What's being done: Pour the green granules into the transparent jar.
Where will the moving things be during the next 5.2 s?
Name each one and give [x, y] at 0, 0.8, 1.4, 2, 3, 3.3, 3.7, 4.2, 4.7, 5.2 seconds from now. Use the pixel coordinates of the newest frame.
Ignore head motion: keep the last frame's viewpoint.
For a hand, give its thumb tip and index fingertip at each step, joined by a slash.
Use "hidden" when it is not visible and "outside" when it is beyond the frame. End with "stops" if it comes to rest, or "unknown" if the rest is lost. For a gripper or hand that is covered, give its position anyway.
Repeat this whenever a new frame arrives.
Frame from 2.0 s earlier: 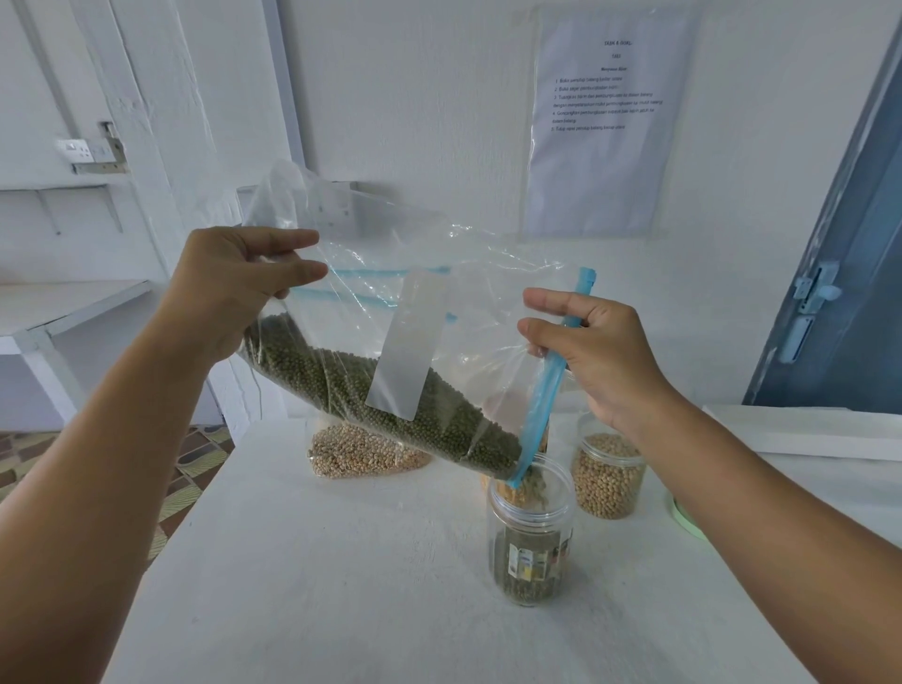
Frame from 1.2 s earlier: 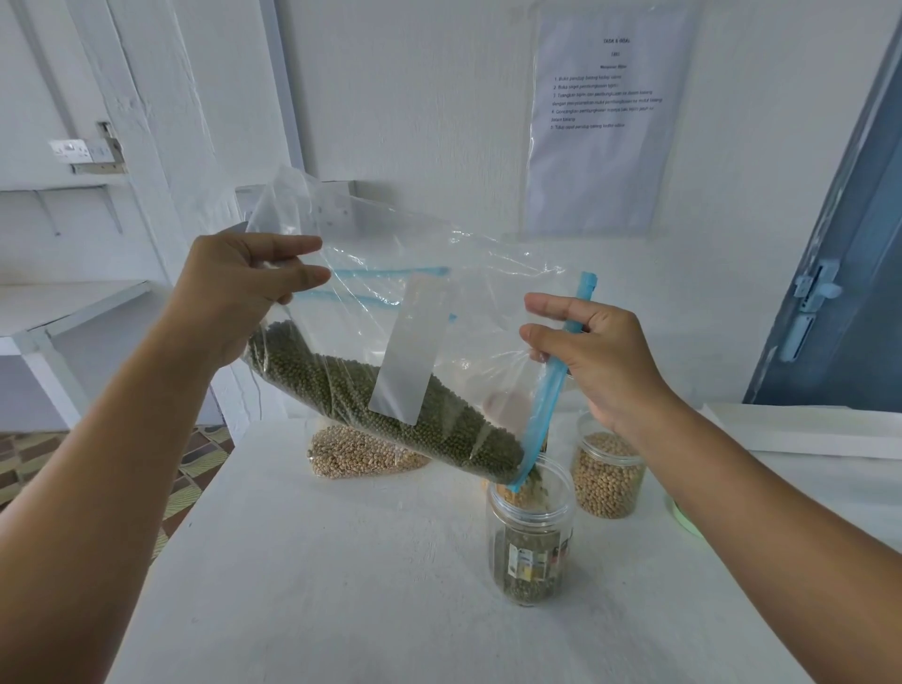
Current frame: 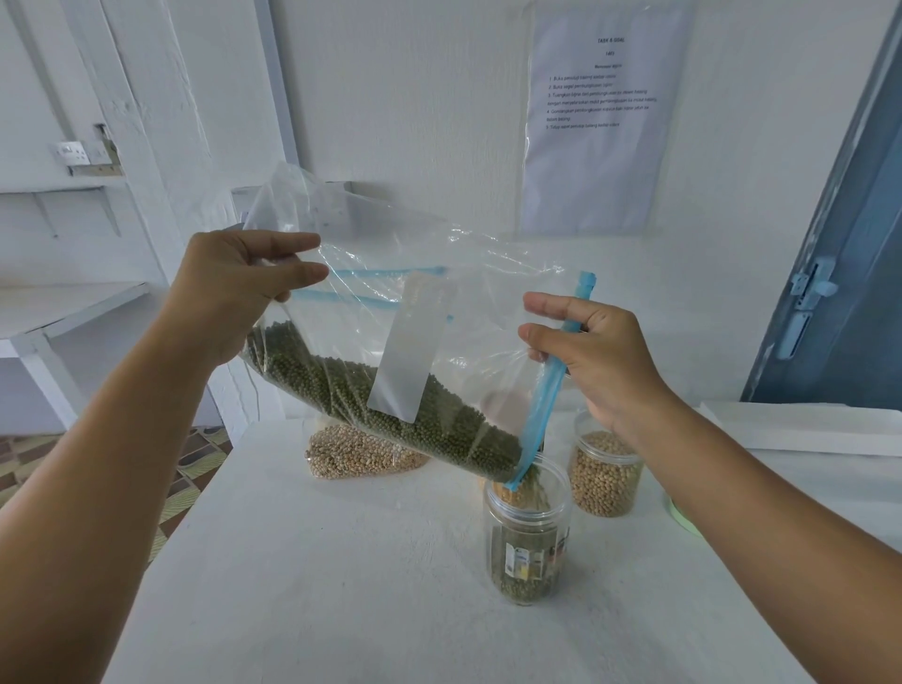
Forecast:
left hand: [323, 268]/[314, 234] [322, 264]/[312, 232] [322, 263]/[312, 230] [324, 253]/[316, 222] [330, 259]/[321, 228] [331, 256]/[323, 225] [333, 256]/[324, 225] stops

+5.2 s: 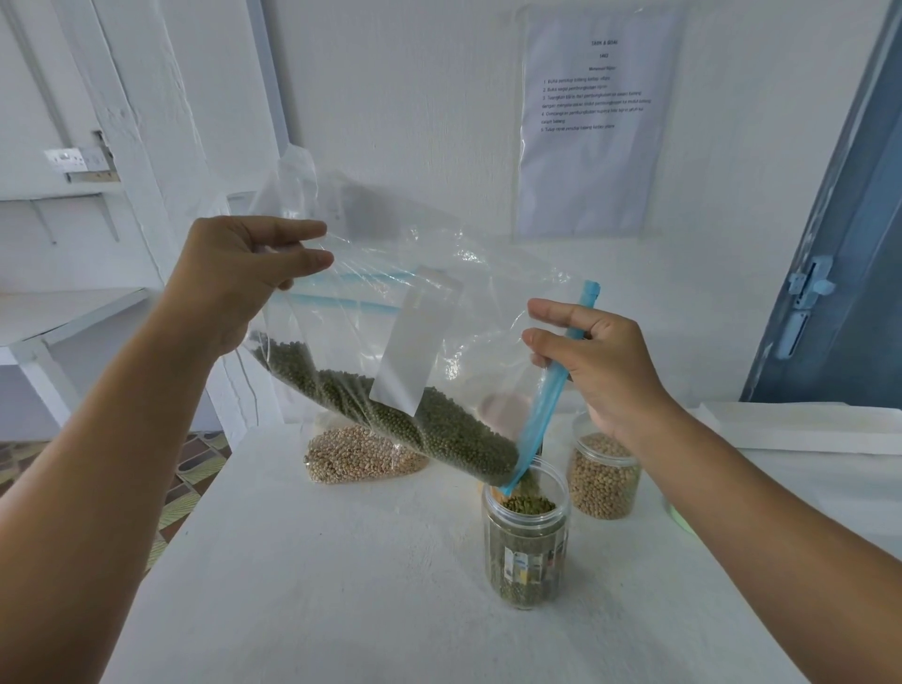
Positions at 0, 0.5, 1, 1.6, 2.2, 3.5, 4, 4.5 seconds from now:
left hand: [329, 256]/[321, 224] [330, 253]/[322, 220] [330, 250]/[324, 219] [330, 245]/[324, 215] [333, 250]/[325, 218] [347, 242]/[340, 211] stops

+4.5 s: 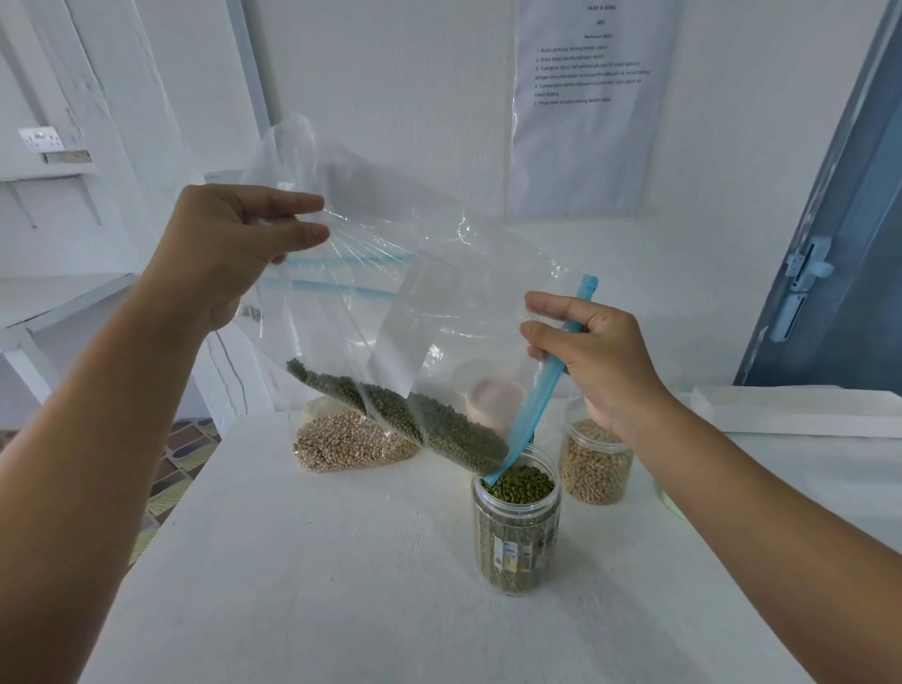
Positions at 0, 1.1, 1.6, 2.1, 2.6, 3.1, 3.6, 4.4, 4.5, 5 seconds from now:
clear zip bag of green beans: [411, 324] [402, 335] [396, 341] [395, 345] [390, 356] [390, 369] [415, 366] [440, 376] [440, 377] [453, 375]
left hand: [326, 225]/[316, 194] [314, 246]/[306, 218] [303, 257]/[295, 230] [301, 265]/[293, 238] [290, 297]/[284, 273] [288, 334]/[283, 311] [335, 372]/[336, 335] [475, 354]/[486, 332] [474, 353]/[486, 332] [478, 345]/[485, 325]
right hand: [524, 325]/[530, 295] [518, 326]/[523, 295] [513, 325]/[517, 294] [513, 327]/[515, 295] [501, 325]/[503, 294] [489, 331]/[490, 301] [492, 330]/[490, 300] [506, 339]/[496, 316] [508, 348]/[501, 325] [508, 462]/[493, 439]

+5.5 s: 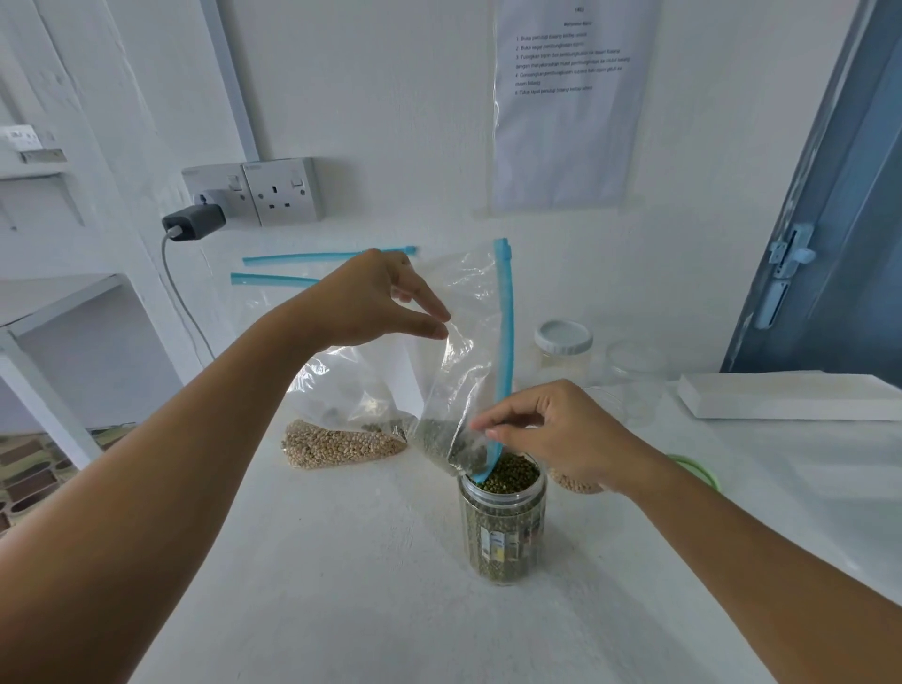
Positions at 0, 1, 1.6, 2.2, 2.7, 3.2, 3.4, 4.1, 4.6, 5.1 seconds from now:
clear zip bag of green beans: [420, 367] [396, 394] [398, 403] [401, 402] [397, 402] [397, 403] [395, 404] [385, 403] stops
left hand: [444, 330]/[447, 310] [417, 347]/[419, 331] [414, 355]/[414, 344] [411, 353]/[413, 342] [406, 354]/[408, 345] [399, 356]/[399, 334] [401, 361]/[400, 340] [385, 353]/[385, 336] [383, 358]/[383, 344] [376, 352]/[376, 338]
right hand: [492, 430]/[474, 417] [492, 415]/[471, 412] [498, 404]/[472, 401] [492, 433]/[472, 418] [488, 435]/[470, 423] [491, 429]/[472, 403] [489, 432]/[471, 410] [490, 410]/[458, 383] [484, 417]/[452, 390] [490, 390]/[455, 366]

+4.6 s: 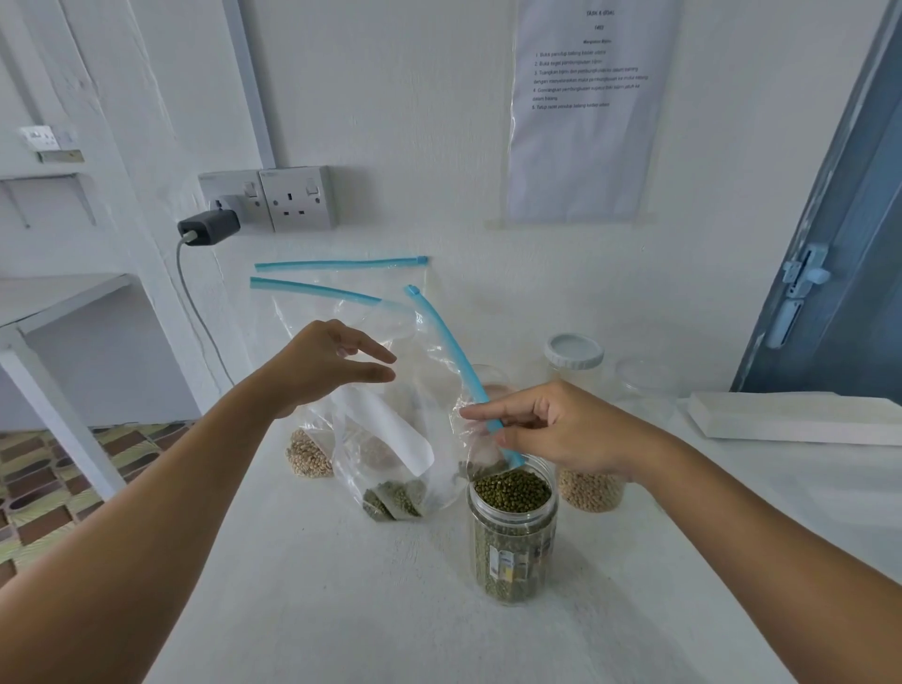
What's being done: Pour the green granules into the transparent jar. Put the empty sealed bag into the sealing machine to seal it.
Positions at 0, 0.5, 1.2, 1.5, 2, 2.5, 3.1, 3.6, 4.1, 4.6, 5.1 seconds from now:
clear zip bag of green beans: [392, 419] [389, 415] [382, 415] [382, 415] [347, 397] [327, 423] [336, 436] [325, 420] [333, 430] stops
left hand: [394, 370]/[395, 354] [387, 363]/[387, 349] [373, 362]/[373, 352] [362, 360]/[364, 351] [304, 373]/[300, 348] [280, 365]/[280, 343] [260, 416]/[275, 387] [232, 391]/[244, 371] [258, 396]/[264, 381] [287, 416]/[281, 378] [492, 545]/[444, 439]
right hand: [496, 433]/[465, 405] [502, 405]/[468, 380] [489, 392]/[456, 373] [489, 379]/[454, 360] [449, 306]/[407, 311] [383, 326]/[366, 311] [399, 383]/[383, 365] [397, 350]/[378, 341] [398, 363]/[381, 355] [413, 377]/[402, 356] [516, 429]/[510, 403]

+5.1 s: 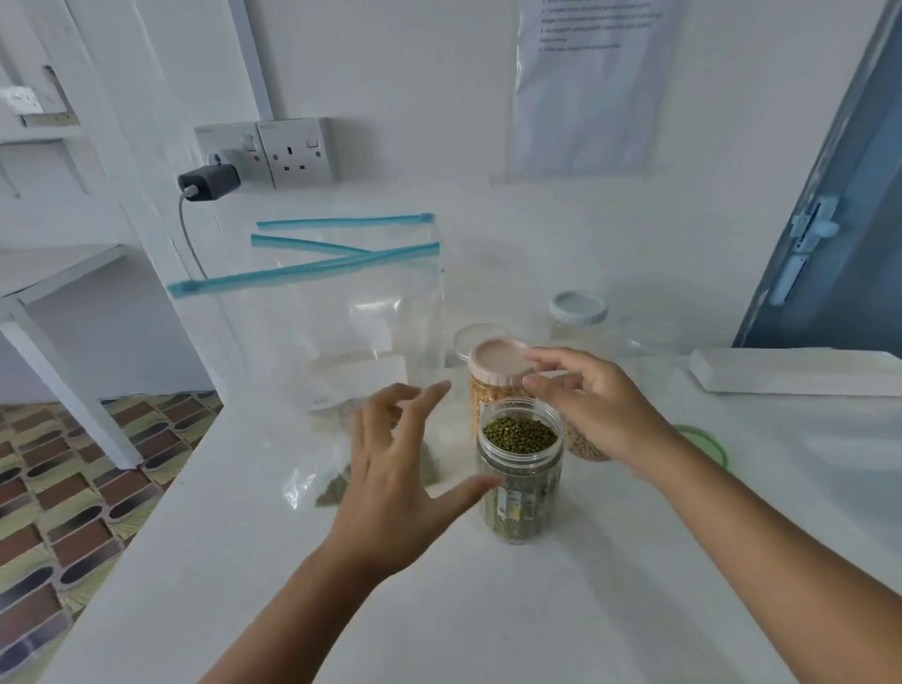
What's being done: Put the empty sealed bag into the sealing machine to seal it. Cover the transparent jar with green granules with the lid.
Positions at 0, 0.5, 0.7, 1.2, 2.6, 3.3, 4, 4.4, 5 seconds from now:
transparent jar of green beans: [519, 475] [526, 476] [559, 477] [656, 470] stops
light green lid: [698, 450] [698, 450] [698, 450] [698, 450] [717, 409] [664, 417] [662, 419] [663, 421] [671, 419]
left hand: [503, 481]/[455, 384] [560, 492]/[518, 409] [595, 490]/[551, 409] [704, 487]/[652, 398] [703, 486]/[656, 395] [706, 489]/[649, 391] [694, 485]/[662, 395] [697, 485]/[659, 393] [711, 484]/[659, 387]
right hand: [525, 375]/[518, 351] [584, 405]/[554, 390] [617, 409]/[588, 395] [730, 407]/[692, 399] [716, 435]/[745, 335] [656, 448]/[644, 354] [666, 453]/[665, 387] [690, 411]/[672, 394] [688, 418]/[681, 396]

